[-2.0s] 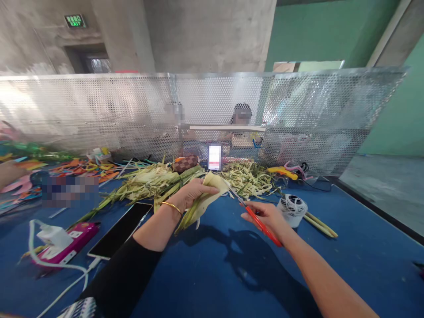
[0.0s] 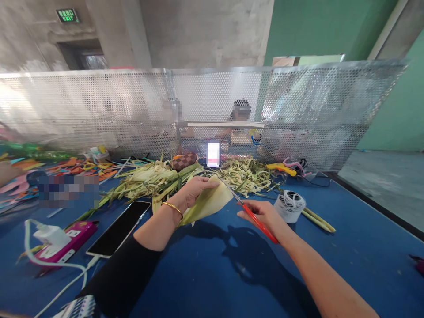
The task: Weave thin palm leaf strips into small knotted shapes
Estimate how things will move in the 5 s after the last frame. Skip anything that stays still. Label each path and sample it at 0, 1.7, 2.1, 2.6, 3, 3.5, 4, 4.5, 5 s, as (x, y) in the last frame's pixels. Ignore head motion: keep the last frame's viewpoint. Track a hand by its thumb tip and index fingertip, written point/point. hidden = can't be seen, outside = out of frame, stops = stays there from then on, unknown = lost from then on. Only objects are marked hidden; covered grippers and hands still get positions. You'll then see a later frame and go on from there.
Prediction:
red and yellow scissors: (250, 215) hidden hidden (233, 201) stops
wide pale green husk leaf: (208, 201) (236, 231) (250, 239) (258, 219) (285, 211) (250, 246) (246, 244) (236, 240) (231, 250)
left hand: (221, 185)/(219, 187) (240, 195)/(239, 196) (238, 194)/(237, 198) (229, 191)/(227, 200) (212, 183)/(209, 191) (248, 218)/(245, 217) (238, 216)/(237, 209) (233, 205)/(228, 206) (229, 200)/(228, 202)
right hand: (237, 215)/(238, 214) (240, 202)/(234, 206) (241, 204)/(242, 201) (259, 193)/(263, 191) (288, 183)/(291, 182) (238, 209)/(240, 207) (245, 207)/(246, 201) (240, 209)/(243, 208) (234, 214)/(237, 214)

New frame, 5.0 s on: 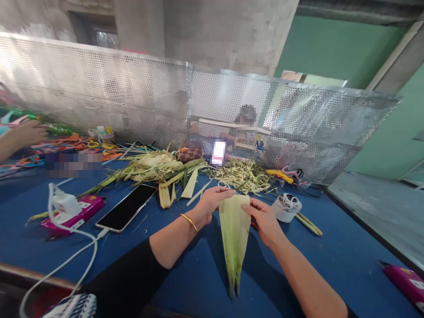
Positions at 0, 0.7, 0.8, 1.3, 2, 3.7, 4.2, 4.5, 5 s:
wide pale green husk leaf: (235, 236) (234, 243) (233, 245) (231, 248) (235, 248) (224, 226) (233, 244) (232, 250) (232, 250)
left hand: (236, 192)/(234, 195) (237, 205)/(238, 207) (237, 205)/(238, 210) (236, 206)/(237, 211) (238, 205)/(239, 209) (223, 189)/(221, 194) (243, 201)/(241, 209) (241, 204)/(239, 211) (241, 205)/(240, 213)

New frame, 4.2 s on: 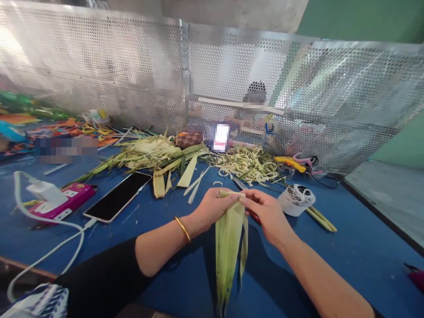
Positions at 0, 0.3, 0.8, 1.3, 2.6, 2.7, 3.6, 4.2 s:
wide pale green husk leaf: (229, 243) (227, 249) (228, 249) (230, 247) (220, 221) (219, 220) (230, 243) (229, 247)
right hand: (242, 195)/(240, 196) (238, 199)/(241, 201) (241, 201)/(243, 205) (239, 200)/(241, 202) unknown

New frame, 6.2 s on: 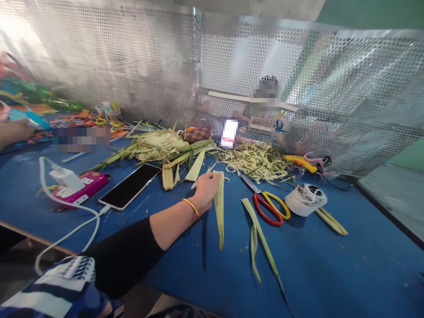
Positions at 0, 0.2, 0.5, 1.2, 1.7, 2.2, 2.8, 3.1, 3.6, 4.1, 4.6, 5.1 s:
wide pale green husk leaf: (219, 208) (222, 213) (231, 224) (238, 240) (243, 244) (241, 243) (234, 234) (234, 233) (238, 210) (194, 170) (188, 178) (188, 178)
left hand: (223, 173)/(222, 181) (230, 177)/(227, 185) (240, 188)/(237, 194) (249, 196)/(246, 205) (248, 197)/(249, 204) (247, 196)/(247, 202) (248, 191)/(243, 203) (247, 191)/(241, 203) (232, 181)/(231, 190) (194, 146)/(194, 152) (242, 183)/(243, 192) (234, 193)/(236, 197)

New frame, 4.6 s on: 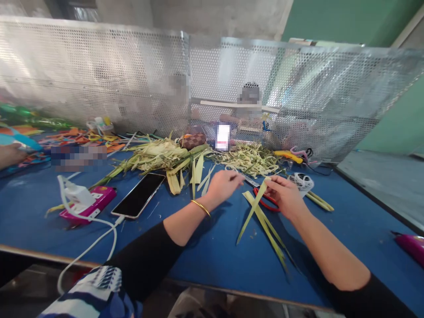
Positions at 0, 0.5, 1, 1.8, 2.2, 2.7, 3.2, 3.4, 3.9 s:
bunch of thin leaf strips: (266, 227) (266, 227) (262, 213) (239, 213) (241, 224) (239, 227) (238, 230) (239, 228) (236, 225)
left hand: (244, 178)/(246, 186) (237, 188)/(240, 191) (242, 188)/(243, 192) (254, 186)/(257, 193) (264, 195)/(263, 203) (263, 195)/(262, 206) (263, 195)/(259, 207) (257, 186)/(259, 205) (270, 198)/(263, 214)
right hand: (265, 181)/(266, 182) (254, 191)/(262, 199) (253, 191)/(261, 203) (278, 181)/(268, 171) (284, 185)/(255, 172) (284, 190)/(251, 175) (279, 190)/(248, 179) (272, 179)/(255, 176) (258, 192)/(259, 197)

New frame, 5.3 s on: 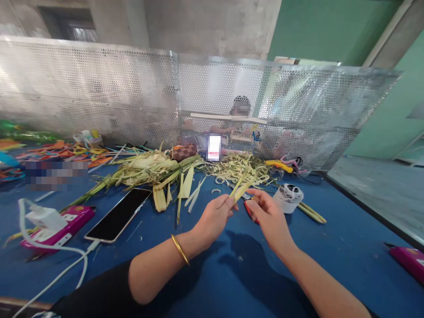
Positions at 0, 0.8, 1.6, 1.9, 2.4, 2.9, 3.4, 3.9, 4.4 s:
red and yellow scissors: (248, 200) (248, 200) (248, 200) (254, 205) (237, 215) stops
bunch of thin leaf strips: (235, 195) (248, 204) (226, 208) (212, 216) (210, 220) (210, 220) (209, 224) (213, 228) (206, 221)
thin white thread: hidden hidden hidden hidden hidden hidden (267, 201) (254, 201) (248, 199)
left hand: (235, 197)/(236, 211) (240, 206)/(245, 208) (232, 205)/(234, 214) (229, 202)/(234, 208) (226, 199)/(230, 206) (227, 199)/(230, 206) (226, 204)/(229, 210) (232, 210)/(233, 215) (223, 202)/(225, 205)
right hand: (245, 201)/(244, 197) (247, 201)/(249, 203) (256, 206)/(260, 208) (257, 212)/(261, 209) (252, 223)/(246, 220) (268, 203)/(268, 208) (258, 203)/(257, 205) (228, 241)/(227, 247) (272, 191)/(289, 192)

